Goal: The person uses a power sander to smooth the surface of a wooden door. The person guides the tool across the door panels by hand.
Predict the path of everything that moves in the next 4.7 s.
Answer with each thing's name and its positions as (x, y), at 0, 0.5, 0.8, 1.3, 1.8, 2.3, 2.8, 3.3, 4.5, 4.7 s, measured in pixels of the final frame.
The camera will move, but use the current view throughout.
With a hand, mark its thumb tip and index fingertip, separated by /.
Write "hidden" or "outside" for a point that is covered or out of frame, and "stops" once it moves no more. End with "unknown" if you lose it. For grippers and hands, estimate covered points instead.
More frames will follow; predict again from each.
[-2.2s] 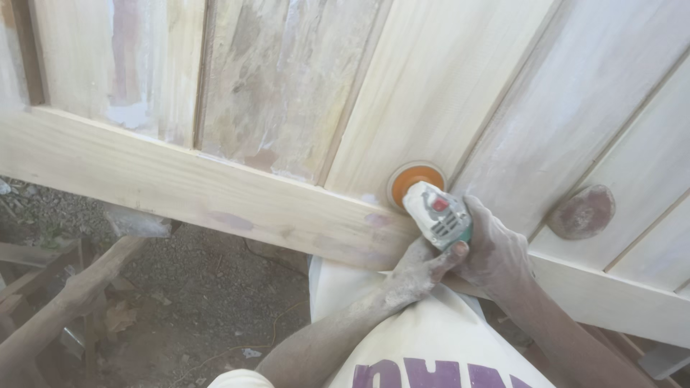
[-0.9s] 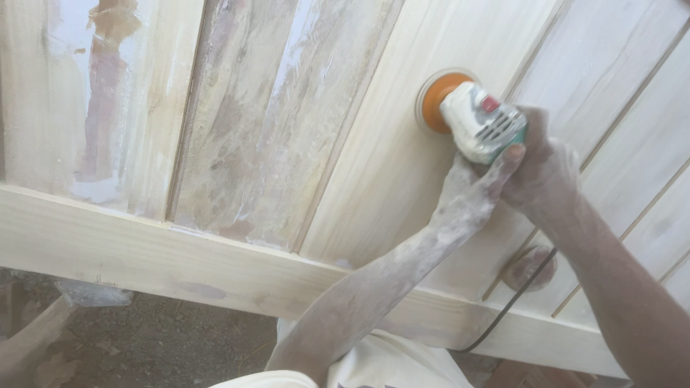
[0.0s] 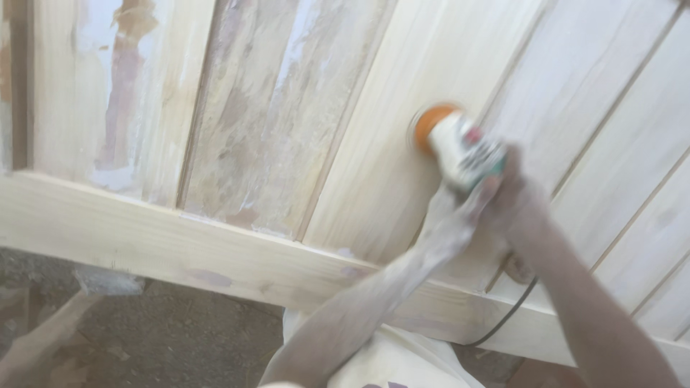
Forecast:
power sander with orange disc: (474, 162) (425, 242) (464, 159) (547, 26) (524, 38) (417, 273) (413, 262) (403, 275) (431, 281) (446, 251)
left hand: (491, 185)/(474, 164) (451, 267)/(444, 243) (493, 176)/(478, 159) (581, 34)/(530, 42) (550, 53)/(493, 65) (437, 304)/(431, 269) (433, 292)/(429, 256) (424, 307)/(420, 263) (448, 317)/(443, 274) (459, 284)/(447, 249)
right hand: (468, 188)/(509, 145) (431, 257)/(452, 220) (462, 175)/(491, 145) (522, 61)/(586, 9) (497, 77)/(562, 34) (423, 292)/(441, 248) (419, 275)/(435, 238) (409, 289)/(427, 250) (433, 295)/(455, 262) (436, 273)/(464, 239)

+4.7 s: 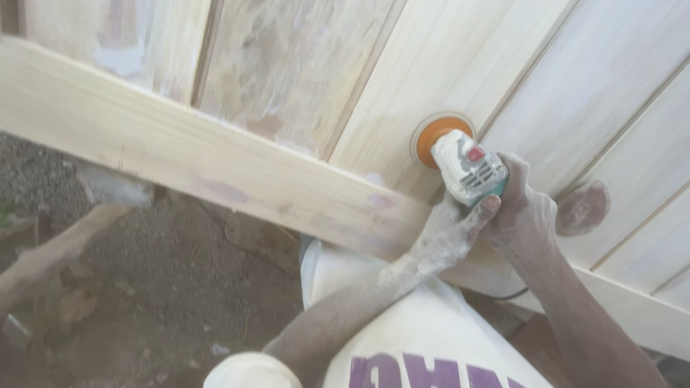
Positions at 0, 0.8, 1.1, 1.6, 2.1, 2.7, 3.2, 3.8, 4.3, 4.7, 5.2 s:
power sander with orange disc: (474, 176) (476, 185) (444, 193) (547, 33) (398, 184) outside outside outside (436, 138) outside outside
left hand: (491, 203)/(473, 180) (493, 215)/(472, 186) (469, 216)/(458, 190) (556, 66)/(511, 74) (424, 205)/(423, 176) outside/(504, 2) outside (485, 88)/(494, 23) (341, 143)/(319, 73) (378, 124)/(382, 49) (459, 16)/outside
right hand: (460, 201)/(497, 161) (469, 206)/(503, 174) (446, 209)/(470, 169) (510, 76)/(562, 31) (413, 199)/(428, 152) (482, 36)/outside outside outside (431, 159)/(466, 100) (481, 36)/outside outside

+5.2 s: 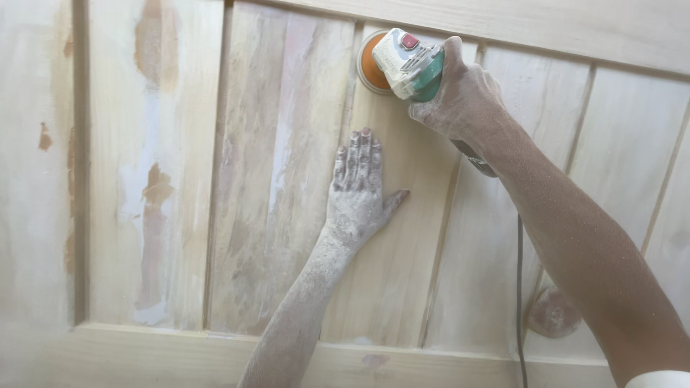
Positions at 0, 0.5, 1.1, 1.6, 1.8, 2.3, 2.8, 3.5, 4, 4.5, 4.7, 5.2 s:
power sander with orange disc: (418, 73) (493, 80) (426, 74) (407, 238) (409, 194) (454, 83) (435, 277) (496, 153) (446, 323) (431, 338) (412, 332) (402, 330)
left hand: (404, 190)/(372, 137) (399, 189)/(367, 139) (405, 239)/(379, 186) (385, 324)/(350, 283) (392, 321)/(360, 278) (452, 277)/(434, 229) (363, 324)/(332, 284) (365, 257)/(340, 230) (461, 360)/(456, 328) (450, 375)/(441, 336) (432, 369)/(426, 331) (415, 369)/(411, 323)
right hand: (418, 111)/(446, 54) (474, 119)/(518, 70) (419, 117)/(453, 58) (411, 259)/(424, 214) (415, 216)/(428, 180) (444, 124)/(480, 60) (435, 294)/(450, 248) (470, 185)/(508, 135) (446, 345)/(465, 302) (436, 366)/(450, 322) (418, 358)/(431, 316) (412, 346)/(423, 306)

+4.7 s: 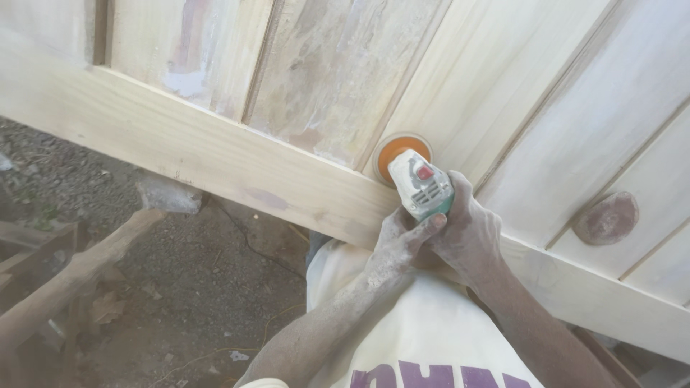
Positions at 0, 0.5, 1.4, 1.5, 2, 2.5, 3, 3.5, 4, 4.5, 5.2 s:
power sander with orange disc: (426, 191) (417, 185) (329, 128) (320, 125) (337, 144) (328, 142) (325, 131) (327, 130) (362, 84) outside (310, 120)
left hand: (444, 221)/(437, 197) (435, 208)/(426, 184) (332, 145)/(349, 137) (323, 139)/(339, 131) (334, 155)/(349, 143) (327, 147)/(343, 139) (317, 140)/(349, 133) (323, 134)/(352, 128) (370, 163)/(344, 140) (276, 162)/(279, 131) (304, 150)/(321, 143)
right hand: (422, 219)/(452, 178) (418, 208)/(446, 167) (335, 157)/(355, 108) (326, 153)/(345, 104) (344, 169)/(366, 120) (336, 170)/(351, 114) (339, 157)/(343, 102) (341, 152)/(343, 98) (355, 118)/(374, 54) (382, 31)/outside (324, 152)/(331, 93)

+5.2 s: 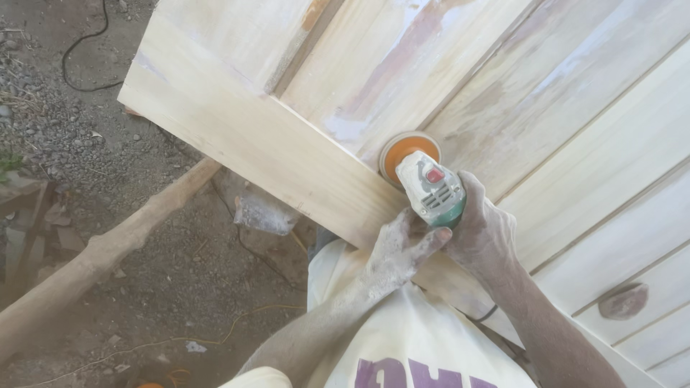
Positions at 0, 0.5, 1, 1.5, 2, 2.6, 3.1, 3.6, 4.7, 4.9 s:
power sander with orange disc: (434, 195) (445, 191) (463, 202) (478, 169) (480, 174) (493, 148) (478, 164) (500, 138) (612, 9) outside
left hand: (450, 236)/(433, 214) (454, 227)/(440, 218) (476, 235)/(456, 211) (494, 199)/(464, 180) (500, 200)/(471, 176) (509, 178)/(488, 155) (504, 187)/(486, 167) (532, 156)/(499, 138) (644, 19)/(568, 31) outside/(579, 15)
right hand: (433, 222)/(462, 177) (435, 215)/(469, 176) (451, 232)/(489, 187) (461, 198)/(504, 157) (465, 197)/(509, 158) (475, 183)/(515, 141) (473, 192)/(509, 142) (495, 162)/(531, 122) (567, 51)/(637, 15) (593, 9)/outside

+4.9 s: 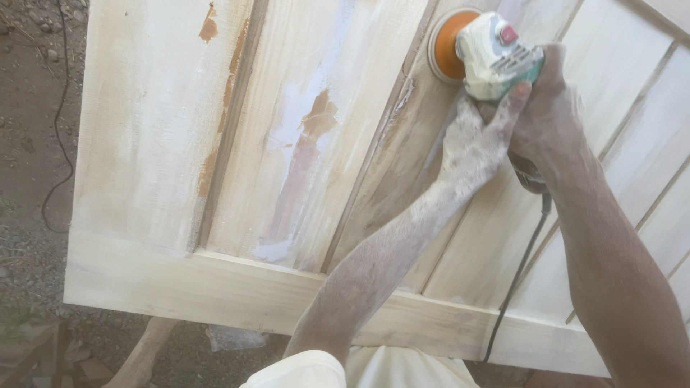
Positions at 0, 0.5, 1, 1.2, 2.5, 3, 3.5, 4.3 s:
power sander with orange disc: (503, 65) (433, 237) (422, 264) (461, 183) (454, 180) (512, 44) (509, 31) (523, 31)
left hand: (524, 86)/(470, 89) (452, 270)/(439, 238) (451, 294)/(444, 265) (491, 213)/(473, 189) (486, 205)/(453, 169) (548, 62)/(495, 63) (545, 54)/(492, 57) (557, 61)/(503, 69)
right hand: (472, 100)/(532, 60) (437, 256)/(455, 220) (429, 284)/(449, 242) (449, 210)/(487, 171) (462, 198)/(485, 162) (502, 80)/(552, 43) (505, 68)/(546, 40) (511, 79)/(552, 47)

